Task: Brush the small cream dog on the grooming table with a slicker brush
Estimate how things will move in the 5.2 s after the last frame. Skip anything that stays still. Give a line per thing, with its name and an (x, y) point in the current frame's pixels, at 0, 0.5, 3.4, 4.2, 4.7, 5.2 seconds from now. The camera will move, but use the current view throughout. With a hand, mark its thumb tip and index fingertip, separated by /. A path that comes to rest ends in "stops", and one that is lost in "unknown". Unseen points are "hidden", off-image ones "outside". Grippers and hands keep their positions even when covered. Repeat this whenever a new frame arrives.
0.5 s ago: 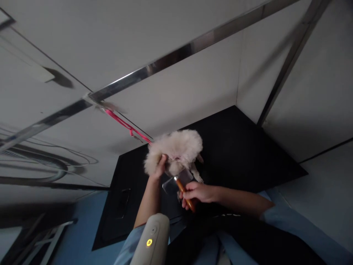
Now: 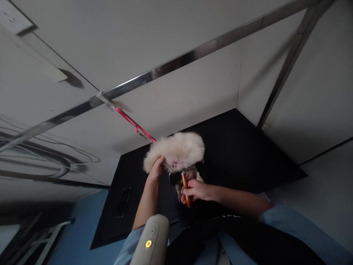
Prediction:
slicker brush with orange handle: (185, 182) (185, 172) (179, 141) (164, 161) (165, 150) (171, 143)
small cream dog: (176, 154) hidden (166, 151) (169, 145) (169, 141) (171, 141)
right hand: (177, 190)/(182, 190) (178, 191)/(182, 191) (165, 148)/(172, 151) (158, 153)/(162, 158) (160, 152)/(164, 158) (165, 148)/(167, 154)

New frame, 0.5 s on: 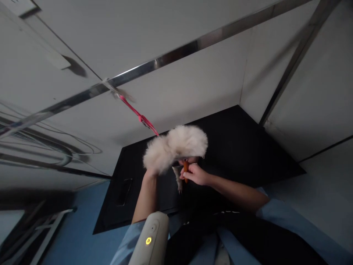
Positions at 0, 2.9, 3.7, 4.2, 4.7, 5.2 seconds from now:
slicker brush with orange handle: (186, 166) (182, 136) (167, 155) (167, 145) (173, 138) (172, 159)
small cream dog: hidden (168, 145) (172, 140) (171, 136) (174, 135) hidden
right hand: (179, 185)/(183, 185) (168, 142)/(174, 146) (161, 147)/(164, 152) (162, 146)/(166, 152) (168, 142)/(169, 148) (168, 151)/(171, 158)

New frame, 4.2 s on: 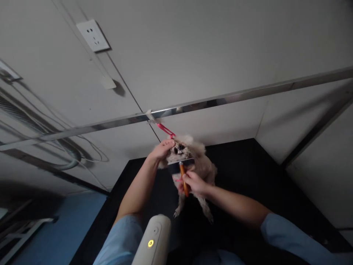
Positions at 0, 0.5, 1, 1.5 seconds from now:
slicker brush with orange handle: (183, 172) (190, 166) (186, 192) (189, 175)
left hand: (177, 144)/(174, 148) (198, 143)/(192, 149) unknown
right hand: (178, 173)/(180, 180) (184, 170)/(184, 176) (184, 180)/(185, 190) (183, 178)/(186, 185)

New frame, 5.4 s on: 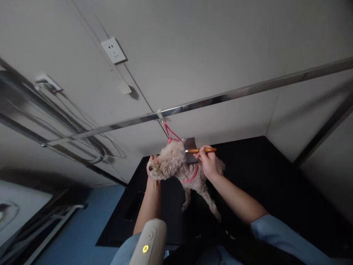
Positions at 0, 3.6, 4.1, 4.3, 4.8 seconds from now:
slicker brush with orange handle: (195, 151) (187, 232) (188, 211) (188, 209) (187, 235)
right hand: (194, 149)/(196, 153) (184, 224)/(187, 227) (184, 219)/(186, 223) (183, 222)/(185, 225) (181, 226)/(185, 231)

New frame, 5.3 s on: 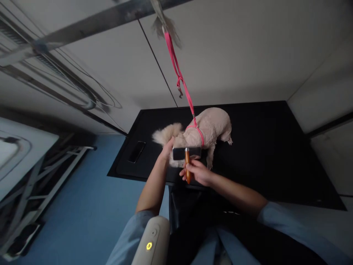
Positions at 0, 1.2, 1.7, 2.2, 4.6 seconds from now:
slicker brush with orange handle: (188, 159) (195, 174) (196, 164) (193, 173) (228, 200)
small cream dog: (199, 133) (204, 137) (205, 135) hidden (215, 146)
left hand: (175, 135)/(178, 135) (183, 140)/(186, 140) (184, 141)/(185, 141) unknown
right hand: (180, 171)/(184, 174) (189, 176)/(192, 179) (188, 178)/(192, 180) (188, 181)/(192, 184) (229, 215)/(230, 207)

